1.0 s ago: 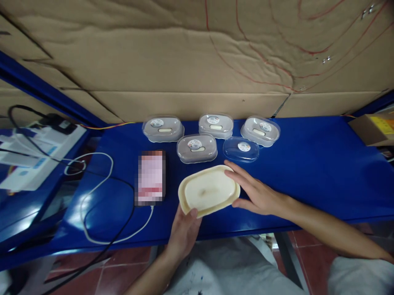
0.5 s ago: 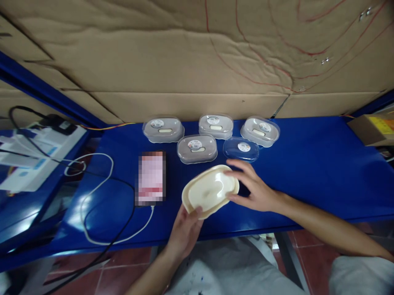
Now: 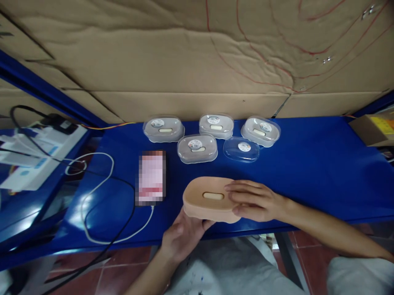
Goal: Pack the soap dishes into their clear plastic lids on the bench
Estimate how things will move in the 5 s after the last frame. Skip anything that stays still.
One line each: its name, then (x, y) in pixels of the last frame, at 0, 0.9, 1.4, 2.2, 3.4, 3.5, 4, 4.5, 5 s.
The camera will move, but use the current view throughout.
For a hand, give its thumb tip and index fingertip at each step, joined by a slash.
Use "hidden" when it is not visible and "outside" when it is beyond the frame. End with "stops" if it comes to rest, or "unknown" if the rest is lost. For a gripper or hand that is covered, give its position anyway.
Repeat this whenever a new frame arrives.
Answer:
peach soap dish: (212, 199) (211, 196) (210, 199) (211, 201) (212, 204) (212, 204) (213, 206) (219, 189) (237, 161)
cream drip tray: (213, 197) (211, 195) (214, 197) (215, 199) (216, 201) (216, 201) (218, 202) (221, 189) (237, 161)
clear plastic lid with sticker: (241, 149) (231, 173) (217, 203) (221, 206) (220, 208) (220, 209) (222, 209) (222, 187) (240, 157)
left hand: (183, 217)/(196, 185) (187, 195)/(201, 184) (190, 202)/(211, 188) (193, 213)/(205, 187) (193, 216)/(208, 186) (194, 217)/(207, 187) (190, 217)/(203, 190) (195, 200)/(203, 182) (200, 203)/(210, 187)
right hand: (234, 210)/(225, 211) (230, 193)/(227, 164) (221, 223)/(213, 203) (224, 222)/(214, 206) (224, 227)/(215, 209) (225, 228)/(215, 208) (225, 231)/(215, 208) (225, 208)/(216, 180) (255, 157)/(249, 132)

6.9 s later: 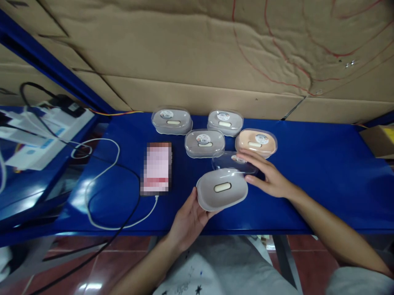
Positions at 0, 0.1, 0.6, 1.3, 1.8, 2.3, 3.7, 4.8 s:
peach soap dish: (256, 144) (261, 139) (265, 132) stops
cream drip tray: (255, 145) (260, 140) (264, 133) stops
clear plastic lid with sticker: (257, 142) (263, 136) (266, 129) stops
gray soap dish: (222, 189) (225, 194) (225, 195) (232, 201) (243, 175) (251, 175) stops
cream drip tray: (222, 188) (225, 191) (227, 193) (232, 202) (235, 215) (258, 214) (254, 221) (254, 221)
clear plastic lid with sticker: (235, 163) (240, 158) (244, 149) stops
gray soap dish: (205, 144) (205, 144) (205, 144) (205, 144) (205, 144) (205, 144) (205, 199) (203, 198)
cream drip tray: (206, 145) (206, 145) (206, 145) (206, 145) (206, 145) (206, 145) (205, 198) (204, 196)
clear plastic lid with sticker: (204, 141) (204, 141) (204, 141) (204, 141) (204, 141) (204, 141) (211, 152) (204, 148)
left hand: (196, 187)/(210, 181) (198, 188)/(212, 185) (201, 190)/(211, 182) (224, 223)/(203, 180) (221, 232)/(228, 207) (234, 210)/(234, 183) (200, 215)/(187, 184) (199, 216)/(182, 186)
right hand: (244, 179)/(237, 156) (247, 173)/(241, 153) (240, 217)/(228, 175) (237, 226)/(222, 190) (243, 191)/(237, 171) (243, 208)/(232, 178) (213, 168)/(206, 142) (209, 215)/(196, 190)

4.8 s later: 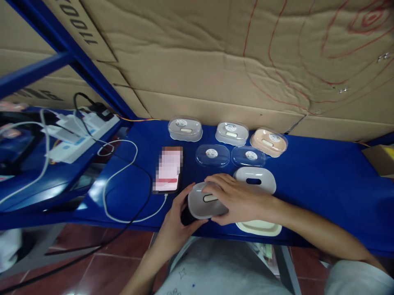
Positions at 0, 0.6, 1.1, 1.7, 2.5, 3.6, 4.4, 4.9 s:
gray soap dish: (208, 200) (207, 197) (206, 206) (211, 181) (212, 181) (215, 176) (207, 195) (205, 195)
cream drip tray: (209, 198) (209, 196) (203, 210) (203, 225) (204, 216) (181, 221) (205, 196) (203, 195)
left hand: (204, 217)/(189, 187) (203, 216)/(189, 191) (206, 235)/(178, 195) (192, 245)/(196, 216) (192, 236)/(197, 210) (143, 224)/(169, 200) (180, 194)/(197, 185) (184, 192)/(197, 186)
right hand: (213, 217)/(203, 191) (209, 214)/(205, 209) (207, 240)/(197, 180) (203, 204)/(200, 167) (206, 239)/(202, 235) (218, 197)/(209, 188) (215, 221)/(201, 212) (211, 214)/(202, 200)

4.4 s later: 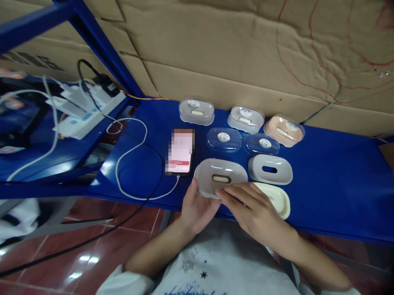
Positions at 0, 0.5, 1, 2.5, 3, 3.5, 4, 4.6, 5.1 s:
gray soap dish: (220, 179) (218, 178) (215, 179) (223, 190) (223, 189) (224, 189) (220, 159) (218, 131) (219, 131)
cream drip tray: (220, 179) (217, 178) (215, 178) (225, 189) (224, 187) (224, 187) (220, 158) (217, 132) (219, 132)
clear plastic lid with sticker: (224, 139) (224, 139) (222, 137) (229, 194) (228, 192) (227, 191) (220, 156) (218, 128) (219, 128)
left hand: (196, 175)/(211, 169) (198, 175)/(210, 170) (191, 174)/(208, 165) (200, 187)/(216, 167) (200, 184)/(216, 167) (200, 183)/(217, 168) (193, 168)/(210, 159) (210, 175)/(218, 164) (226, 191)/(233, 178)
right hand: (231, 203)/(217, 194) (227, 196)/(218, 183) (222, 151)/(220, 129) (238, 213)/(229, 186) (235, 211)/(228, 185) (232, 209)/(225, 180) (229, 175)/(217, 155) (228, 145)/(221, 126) (260, 216)/(257, 208)

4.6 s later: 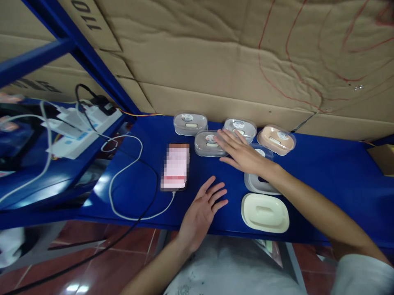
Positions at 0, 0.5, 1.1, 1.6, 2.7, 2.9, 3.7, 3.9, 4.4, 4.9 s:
gray soap dish: (263, 181) (263, 181) (269, 180) (241, 203) (230, 200) (230, 199) (235, 204) (233, 205) (231, 206) (237, 210)
cream drip tray: (265, 213) (267, 211) (232, 205) (229, 210) (230, 199) (231, 198) (235, 202) (233, 202) (231, 204) (237, 209)
clear plastic lid with sticker: (257, 153) (257, 153) (257, 153) (257, 153) (257, 153) (257, 153) (245, 193) (236, 206) (234, 209) (239, 218)
left hand: (206, 190)/(214, 177) (222, 206)/(229, 192) (218, 200)/(221, 188) (211, 193)/(223, 192) (213, 192)/(222, 191) (213, 194)/(219, 190) (214, 193)/(225, 194) (211, 192)/(225, 192) (224, 221)/(220, 192) (225, 242)/(217, 199)
right hand: (223, 158)/(215, 139) (259, 229)/(255, 221) (267, 201)/(261, 186) (248, 222)/(238, 213) (237, 222)/(224, 209) (251, 191)/(242, 175) (248, 215)/(243, 175) (241, 229)/(233, 193) (239, 237)/(235, 193) (251, 236)/(249, 181)

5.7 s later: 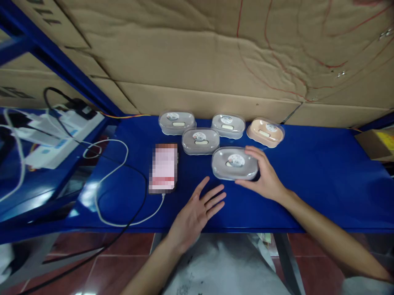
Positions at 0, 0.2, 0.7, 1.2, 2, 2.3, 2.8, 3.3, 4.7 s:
peach soap dish: (265, 133) (265, 133) (265, 133) (274, 157) (200, 238) (195, 219) (199, 224) (200, 198) (199, 192)
cream drip tray: (264, 134) (264, 134) (264, 135) (247, 160) (199, 234) (194, 217) (198, 224) (174, 272) (202, 238)
clear plastic lid with sticker: (267, 130) (267, 130) (266, 131) (285, 155) (203, 173) (196, 170) stops
gray soap dish: (235, 165) (239, 150) (236, 151) stops
cream drip tray: (234, 164) (239, 150) (235, 152) stops
clear plastic lid with sticker: (235, 161) (240, 147) stops
left hand: (198, 189)/(210, 177) (200, 191)/(212, 178) (207, 198)/(220, 185) (214, 208)/(219, 182) (183, 218)/(184, 201) (173, 212)/(175, 198) (186, 246)/(185, 198) outside/(169, 232) (208, 254)/(213, 221)
right hand: (235, 182)/(244, 152) (239, 166)/(249, 140) (262, 144)/(268, 128) (271, 175)/(282, 155) (205, 188)/(201, 167) (204, 208)/(196, 178) (209, 243)/(195, 211) (205, 221)/(195, 201) (215, 255)/(206, 226)

